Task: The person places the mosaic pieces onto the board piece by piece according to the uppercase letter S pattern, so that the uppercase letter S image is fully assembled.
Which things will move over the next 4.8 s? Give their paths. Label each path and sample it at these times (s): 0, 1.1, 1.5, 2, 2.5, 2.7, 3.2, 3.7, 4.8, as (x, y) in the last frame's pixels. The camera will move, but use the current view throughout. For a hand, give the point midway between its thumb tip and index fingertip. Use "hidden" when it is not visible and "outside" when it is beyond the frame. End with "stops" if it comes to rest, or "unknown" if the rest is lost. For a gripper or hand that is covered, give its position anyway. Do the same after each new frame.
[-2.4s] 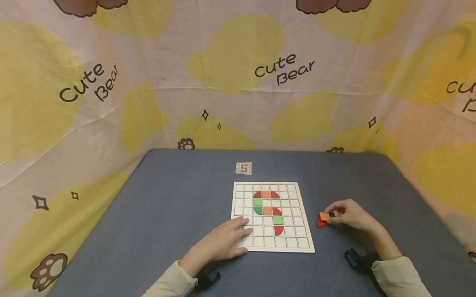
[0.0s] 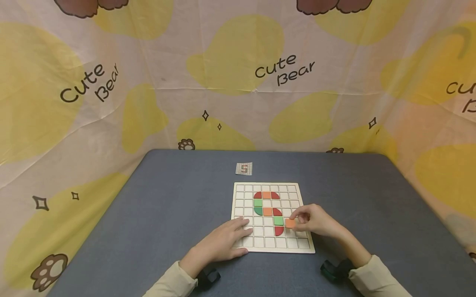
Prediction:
orange square mosaic tile: (290, 224) (276, 227) (274, 228) (271, 230) stops
right hand: (290, 226) (275, 229) (272, 231) (269, 232) (268, 233) (268, 233) (271, 231) (287, 227) (318, 225)

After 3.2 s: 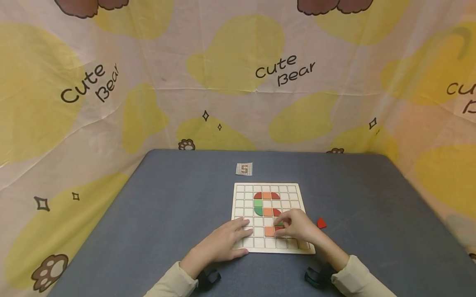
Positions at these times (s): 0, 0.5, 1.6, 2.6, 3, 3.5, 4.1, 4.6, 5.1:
red quarter-circle mosaic tile: (321, 224) hidden (320, 223) (320, 222) (320, 222) (320, 222) (318, 221) (309, 219) (302, 219)
right hand: (271, 232) (287, 228) (318, 225) (318, 226) (320, 226) (320, 227) (318, 224) (309, 222) (302, 222)

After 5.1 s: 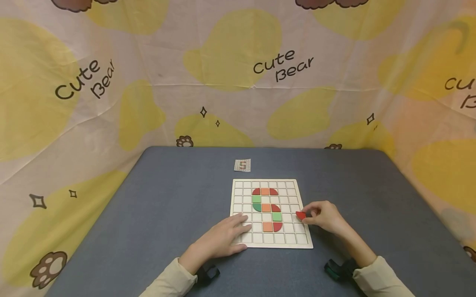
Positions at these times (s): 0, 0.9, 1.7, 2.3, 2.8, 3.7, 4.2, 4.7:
red quarter-circle mosaic tile: (300, 215) (287, 216) (279, 219) (273, 220) (268, 222) (261, 224) (258, 225) (257, 226)
right hand: (300, 218) (287, 219) (279, 222) (271, 224) (267, 226) (261, 227) (257, 229) (257, 229)

